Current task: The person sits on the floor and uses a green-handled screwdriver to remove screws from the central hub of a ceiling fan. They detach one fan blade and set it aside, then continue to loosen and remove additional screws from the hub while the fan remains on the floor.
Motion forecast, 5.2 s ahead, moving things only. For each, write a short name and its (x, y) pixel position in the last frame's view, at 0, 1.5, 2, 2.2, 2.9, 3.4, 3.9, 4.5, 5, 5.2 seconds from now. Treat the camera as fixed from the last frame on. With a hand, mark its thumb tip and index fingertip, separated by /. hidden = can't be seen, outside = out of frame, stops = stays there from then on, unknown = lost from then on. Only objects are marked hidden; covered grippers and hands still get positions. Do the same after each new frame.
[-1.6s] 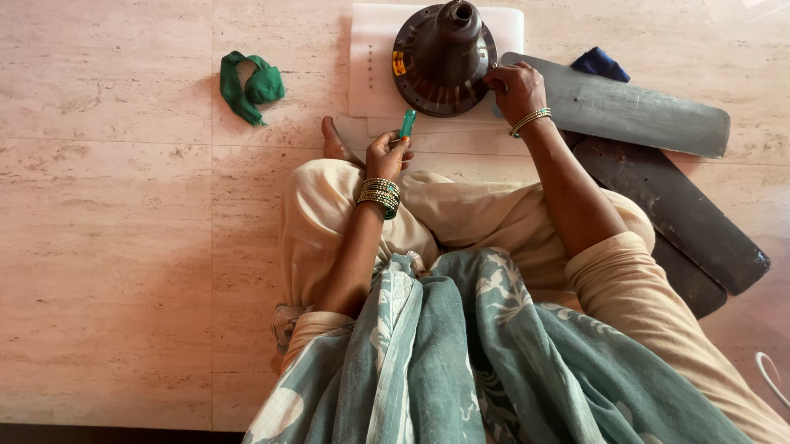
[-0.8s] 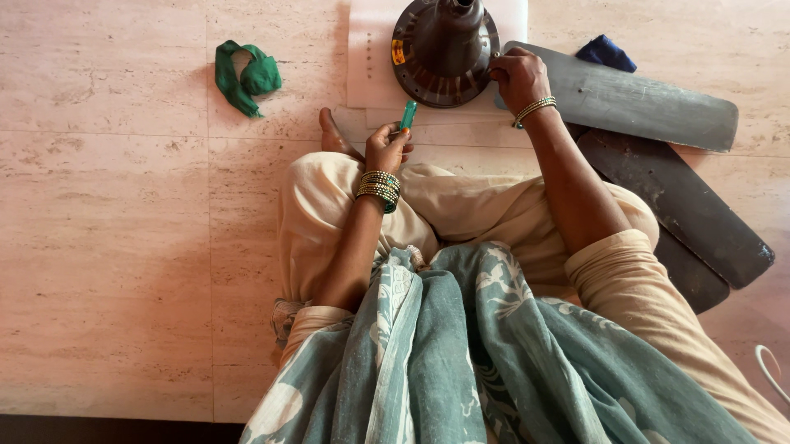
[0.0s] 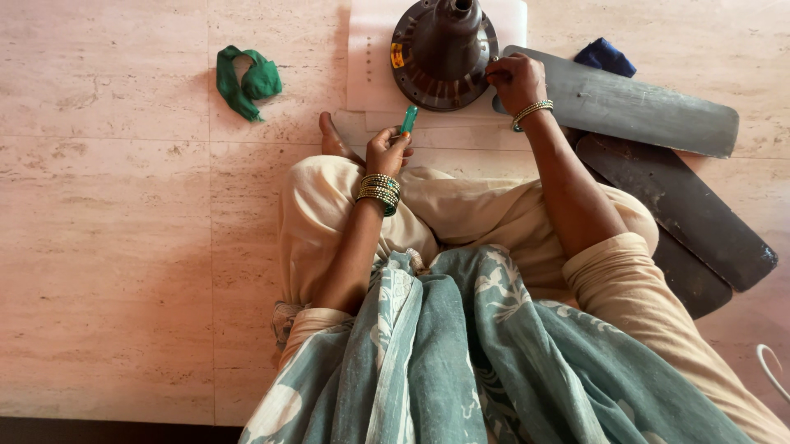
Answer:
green-handled screwdriver: (407, 123) (407, 122) (404, 127) (438, 133) (461, 115) (469, 106) (435, 143) (411, 159) stops
left hand: (408, 134)/(407, 131) (408, 132)/(408, 131) (414, 134)/(409, 137) (450, 132)/(442, 138) (479, 114)/(480, 117) (487, 107)/(489, 114) (454, 137)/(454, 135) (428, 152)/(432, 150) stops
right hand: (493, 76)/(490, 68) (496, 70)/(487, 65) (503, 68)/(490, 63) (491, 75)/(486, 70) (507, 48)/(504, 44) (483, 70)/(474, 65) (479, 76)/(474, 69) (491, 81)/(487, 72) stops

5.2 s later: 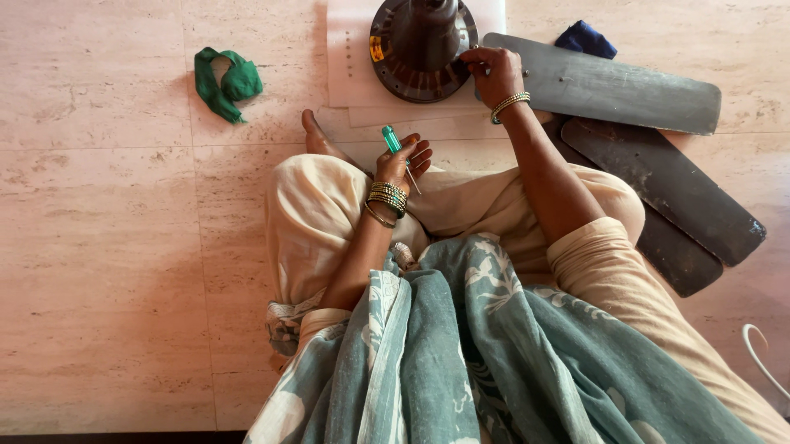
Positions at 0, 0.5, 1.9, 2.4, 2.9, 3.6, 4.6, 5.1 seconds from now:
green-handled screwdriver: (395, 148) (395, 136) (454, 19) (451, 19) (414, 77) (457, 72) outside outside
left hand: (412, 142)/(416, 138) (413, 134)/(417, 129) (438, 26)/outside (421, 30)/outside (425, 71)/(416, 54) (468, 89)/(453, 68) (445, 98)/(453, 77) (447, 95)/(445, 91)
right hand: (473, 65)/(462, 56) (475, 60)/(469, 53) (473, 56)/(464, 53) (469, 55)/(467, 49) (470, 57)/(462, 50) (460, 83)/(458, 69) outside outside

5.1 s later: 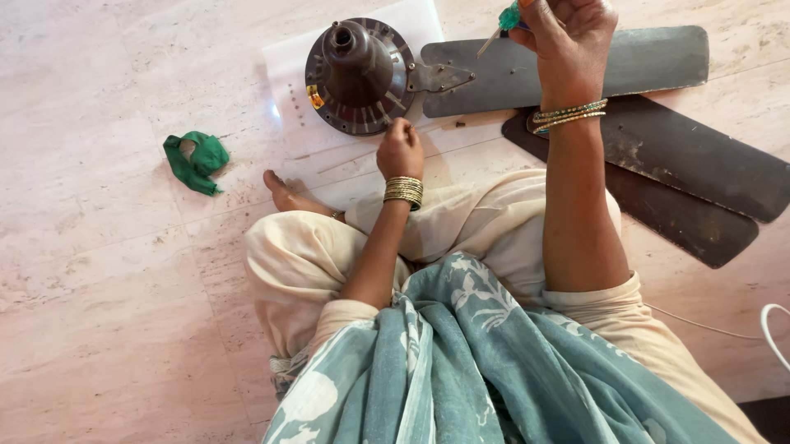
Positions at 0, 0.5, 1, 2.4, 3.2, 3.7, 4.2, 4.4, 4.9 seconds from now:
green-handled screwdriver: (506, 22) (510, 24) (513, 23) (425, 55) (407, 72) (410, 80) (440, 50) stops
left hand: (411, 128)/(409, 125) (409, 86)/(409, 80) (407, 91)/(409, 63) (410, 96)/(399, 62) (411, 93)/(407, 70) (408, 94)/(409, 76) (427, 99)/(427, 83) (430, 99)/(435, 90) (409, 90)/(408, 85)
right hand: outside outside outside (429, 56)/(422, 23) (410, 75)/(394, 47) (414, 79)/(394, 60) (443, 46)/(435, 17) (450, 39)/(449, 4) (442, 45)/(445, 10)

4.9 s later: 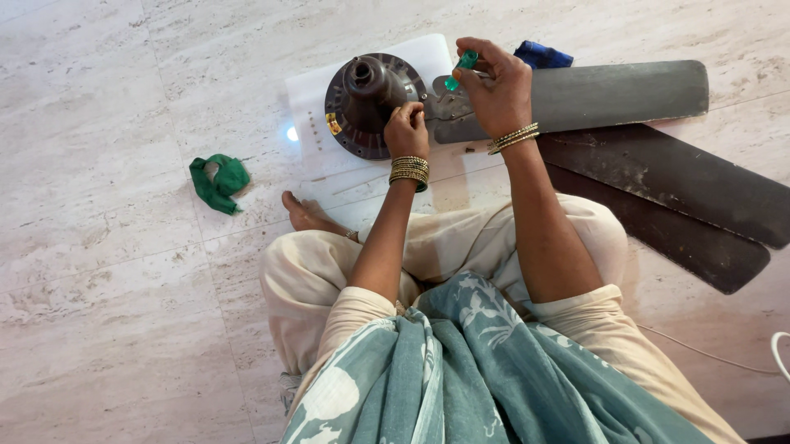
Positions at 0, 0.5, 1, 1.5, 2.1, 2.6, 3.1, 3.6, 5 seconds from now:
green-handled screwdriver: (458, 74) (458, 73) (444, 84) (437, 84) (437, 85) (436, 87) (435, 88) stops
left hand: (422, 111)/(422, 107) (422, 115)/(425, 112) (429, 115)/(424, 88) (429, 111)/(425, 109) (429, 112)/(424, 111) (429, 113)/(425, 113) (430, 113)/(425, 112) (432, 112)/(425, 112) (432, 101)/(427, 83)
right hand: (457, 70)/(460, 40) (456, 68)/(461, 38) (444, 80)/(442, 57) (437, 84)/(435, 61) (438, 86)/(434, 65) (442, 84)/(431, 65) (436, 87)/(429, 67) (426, 95)/(421, 72) (424, 91)/(419, 70)

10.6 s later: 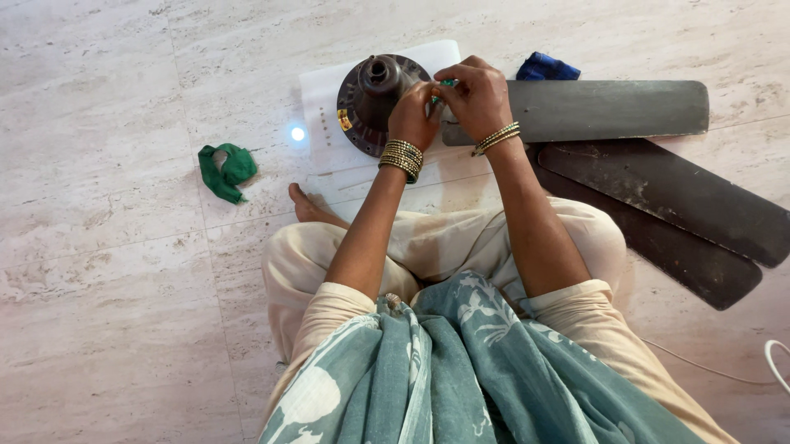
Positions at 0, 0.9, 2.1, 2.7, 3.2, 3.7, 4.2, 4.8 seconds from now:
green-handled screwdriver: (441, 91) (443, 91) (488, 98) (464, 91) (466, 92) (460, 93) (464, 98) (455, 98)
left hand: (446, 101)/(441, 85) (436, 103)/(428, 89) (381, 141)/(374, 138) (386, 145)/(377, 140) stops
right hand: (438, 86)/(441, 74) (439, 91)/(437, 71) (506, 72)/(508, 66) (468, 78)/(467, 68) (471, 75)/(471, 68) (461, 81)/(461, 68) (465, 102)/(469, 97) (448, 89)/(464, 95)

